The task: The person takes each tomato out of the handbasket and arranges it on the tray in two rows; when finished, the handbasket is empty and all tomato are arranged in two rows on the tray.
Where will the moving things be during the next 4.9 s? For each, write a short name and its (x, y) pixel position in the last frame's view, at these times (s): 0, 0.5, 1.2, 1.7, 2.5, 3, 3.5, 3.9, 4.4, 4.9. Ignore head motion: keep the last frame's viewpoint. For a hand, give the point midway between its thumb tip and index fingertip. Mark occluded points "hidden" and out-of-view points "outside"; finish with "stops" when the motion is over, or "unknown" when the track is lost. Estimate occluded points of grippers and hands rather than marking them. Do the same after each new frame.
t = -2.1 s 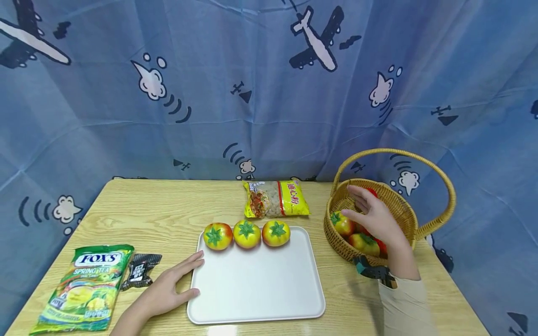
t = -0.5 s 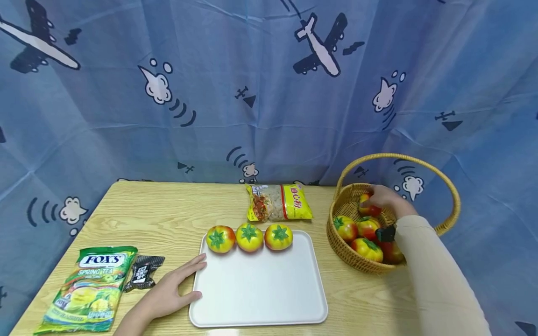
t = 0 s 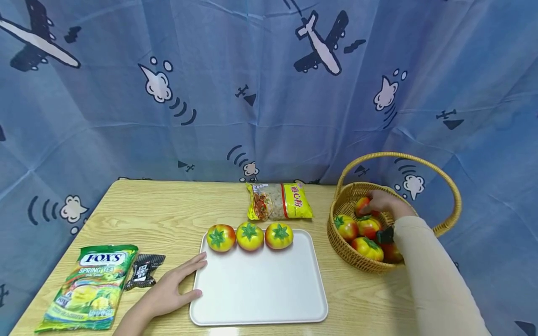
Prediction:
red-yellow tomato: (365, 206) (364, 205) (369, 203) (367, 196) (360, 199) (344, 207) (321, 219) (310, 225) (307, 232) (305, 234)
right hand: (368, 206) (368, 208) (373, 204) (377, 195) (369, 198) (354, 206) (333, 219) (320, 225) (318, 230) (316, 232)

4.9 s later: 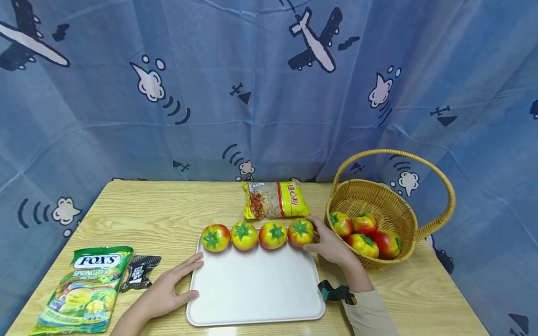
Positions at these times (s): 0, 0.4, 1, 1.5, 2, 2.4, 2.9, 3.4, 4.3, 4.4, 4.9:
right hand: (312, 230) (311, 231) (311, 232) (311, 232) (312, 229) (318, 223) (346, 210) (365, 202) (370, 213) (370, 214) (368, 221)

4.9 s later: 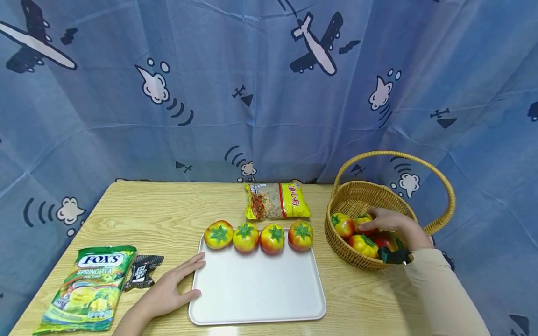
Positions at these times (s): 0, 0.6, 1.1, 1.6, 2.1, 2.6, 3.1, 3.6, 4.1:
red-yellow tomato: (365, 224) (365, 221) (368, 215) (356, 213) (329, 226) (286, 248) (255, 262) (238, 267) (222, 272)
right hand: (369, 222) (370, 219) (374, 210) (364, 209) (338, 222) (296, 244) (264, 256) (247, 262) (229, 267)

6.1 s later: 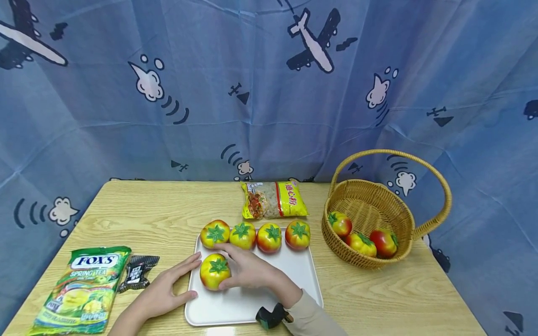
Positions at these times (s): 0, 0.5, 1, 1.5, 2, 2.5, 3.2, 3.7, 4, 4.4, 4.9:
red-yellow tomato: (339, 223) (339, 223) (339, 223) (339, 223) (339, 223) (339, 223) (340, 218) (341, 217) (344, 215) (331, 216) (295, 229)
right hand: (224, 264) (249, 245) (300, 216) (337, 199) (343, 206) (343, 216) (345, 215) (347, 213) (350, 211) (339, 212) (303, 224)

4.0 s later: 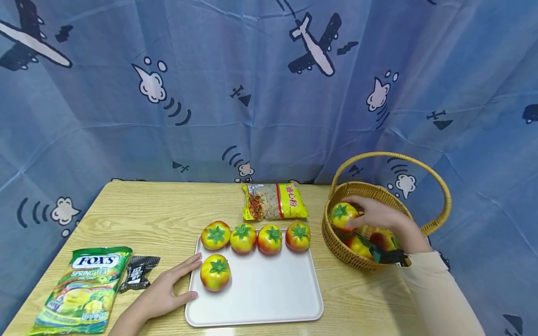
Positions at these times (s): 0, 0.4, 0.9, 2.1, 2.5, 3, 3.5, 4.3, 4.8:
red-yellow tomato: (345, 217) (332, 217) (296, 230) (250, 266) (247, 271) (244, 274) (244, 275) (247, 274) (248, 273)
right hand: (351, 213) (339, 213) (304, 225) (257, 263) (254, 267) (252, 270) (252, 269) (255, 269) (256, 266)

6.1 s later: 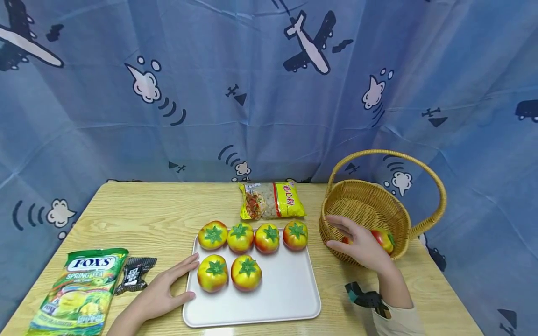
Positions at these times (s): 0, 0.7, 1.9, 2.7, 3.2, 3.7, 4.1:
red-yellow tomato: (383, 241) (383, 241) (379, 238) (380, 227) (369, 218) (343, 220) (325, 223)
right hand: (335, 228) (387, 223) (389, 237) (385, 224) (375, 214) (349, 217) (331, 220)

